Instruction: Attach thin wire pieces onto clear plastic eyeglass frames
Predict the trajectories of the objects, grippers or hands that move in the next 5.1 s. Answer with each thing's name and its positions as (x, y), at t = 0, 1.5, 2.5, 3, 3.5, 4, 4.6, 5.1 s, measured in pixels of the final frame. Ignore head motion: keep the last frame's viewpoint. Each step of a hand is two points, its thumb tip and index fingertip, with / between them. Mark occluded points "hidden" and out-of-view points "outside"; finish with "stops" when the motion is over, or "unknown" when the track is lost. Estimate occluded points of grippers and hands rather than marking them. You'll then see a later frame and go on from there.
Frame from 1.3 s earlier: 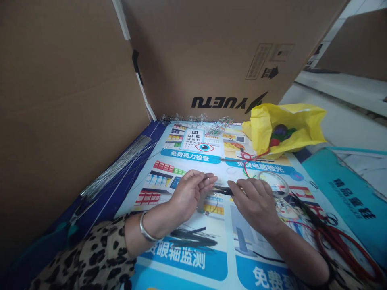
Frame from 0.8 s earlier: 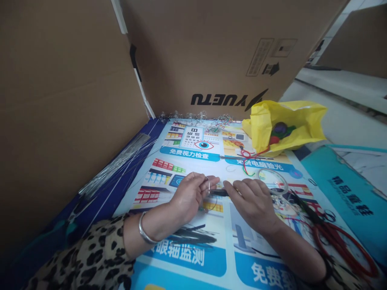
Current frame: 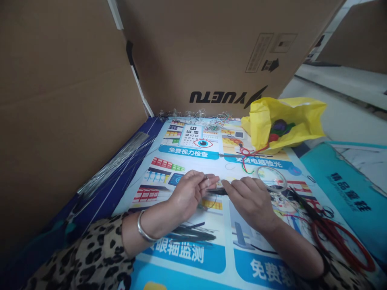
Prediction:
black needle-nose pliers: (220, 192) (226, 188) (220, 190) (225, 185) (222, 188) (227, 184) (217, 191) (215, 194)

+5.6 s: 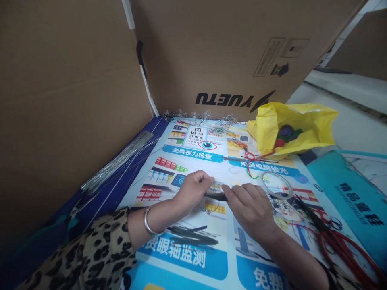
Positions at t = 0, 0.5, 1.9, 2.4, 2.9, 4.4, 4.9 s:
black needle-nose pliers: (220, 197) (221, 198) (230, 193) (234, 190) (235, 189) (239, 189) (241, 190)
thin wire loop with beads: (207, 197) (209, 199) (210, 199) (209, 196) (208, 195) (218, 194) (222, 192)
left hand: (215, 178)/(209, 187) (215, 179)/(214, 186) (216, 182)/(214, 188) (204, 189)/(203, 186) (202, 185)/(202, 187) (217, 178)/(219, 190) (218, 183)/(223, 190)
right hand: (229, 195)/(223, 189) (224, 199)/(222, 193) (229, 195)/(230, 198) (235, 192)/(234, 190) stops

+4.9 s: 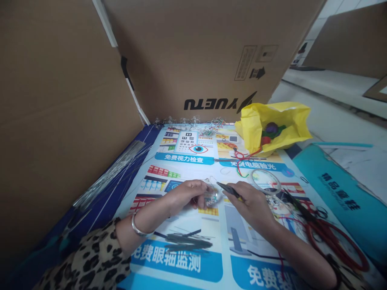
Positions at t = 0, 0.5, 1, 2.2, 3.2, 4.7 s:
black needle-nose pliers: (230, 190) (229, 192) (228, 193) (229, 194) (229, 192) (223, 194)
thin wire loop with beads: (212, 195) (210, 194) (211, 194) (209, 192) (206, 195) (209, 203)
left hand: (208, 186)/(213, 192) (205, 178)/(216, 194) (206, 181)/(216, 194) (205, 189)/(207, 194) (204, 180)/(201, 188) (209, 190)/(206, 196)

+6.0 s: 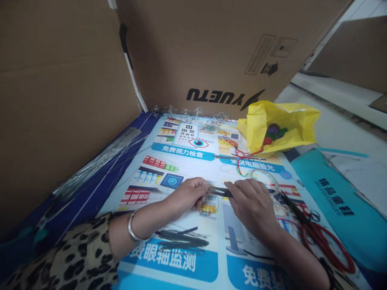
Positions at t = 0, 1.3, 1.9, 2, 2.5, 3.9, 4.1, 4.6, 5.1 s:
black needle-nose pliers: (223, 193) (223, 192) (224, 192) (223, 192) (227, 192) (226, 194) (226, 194) (240, 184) (232, 188)
thin wire loop with beads: (209, 201) (212, 202) (215, 203) (215, 202) (217, 206) (215, 205) (215, 205) (213, 199) (212, 199)
left hand: (210, 186)/(205, 196) (210, 184)/(207, 193) (210, 186)/(208, 195) (209, 185)/(207, 193) (214, 189)/(213, 195) (213, 187)/(209, 196) (213, 186)/(209, 196) (209, 183)/(206, 190) (209, 181)/(208, 190)
right hand: (230, 192)/(226, 184) (233, 195)/(227, 183) (232, 193)/(226, 184) (232, 194)/(226, 184) (230, 194)/(226, 186) (236, 195)/(228, 183) (239, 195)/(229, 184) (245, 187)/(240, 179) (239, 189)/(234, 184)

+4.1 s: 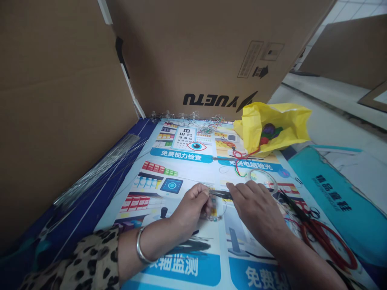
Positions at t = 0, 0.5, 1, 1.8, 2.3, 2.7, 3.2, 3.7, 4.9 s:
black needle-nose pliers: (226, 195) (238, 185) (231, 189) (231, 193) (227, 194) stops
right hand: (238, 196)/(228, 185) (243, 188)/(238, 180) (238, 190)/(233, 185) (238, 193)/(231, 187) (236, 194)/(229, 186) (236, 194)/(229, 185) (237, 194)/(229, 186) (236, 193)/(229, 189) (235, 194)/(227, 186)

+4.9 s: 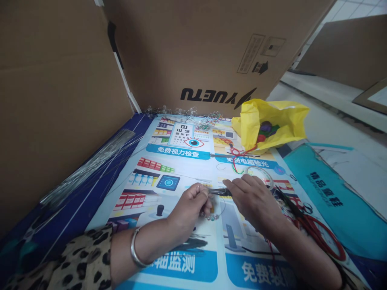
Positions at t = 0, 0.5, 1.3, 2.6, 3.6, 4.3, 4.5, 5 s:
black needle-nose pliers: (224, 192) (224, 192) (225, 193) (224, 193) (223, 198) (230, 191) (228, 193) (231, 183)
thin wire loop with beads: (213, 205) (214, 205) (214, 205) (213, 208) (206, 198) (213, 206) stops
left hand: (211, 189)/(208, 199) (211, 188)/(209, 198) (209, 188)/(208, 198) (211, 191)/(210, 200) (202, 181)/(200, 187) (207, 189)/(209, 194) (207, 188)/(210, 195) (211, 191)/(211, 200)
right hand: (232, 191)/(224, 183) (234, 190)/(225, 185) (230, 195)/(223, 191) (231, 192)/(225, 189) (214, 201)/(222, 202) (224, 202)/(220, 197) (226, 207)/(219, 199) (225, 193)/(224, 193)

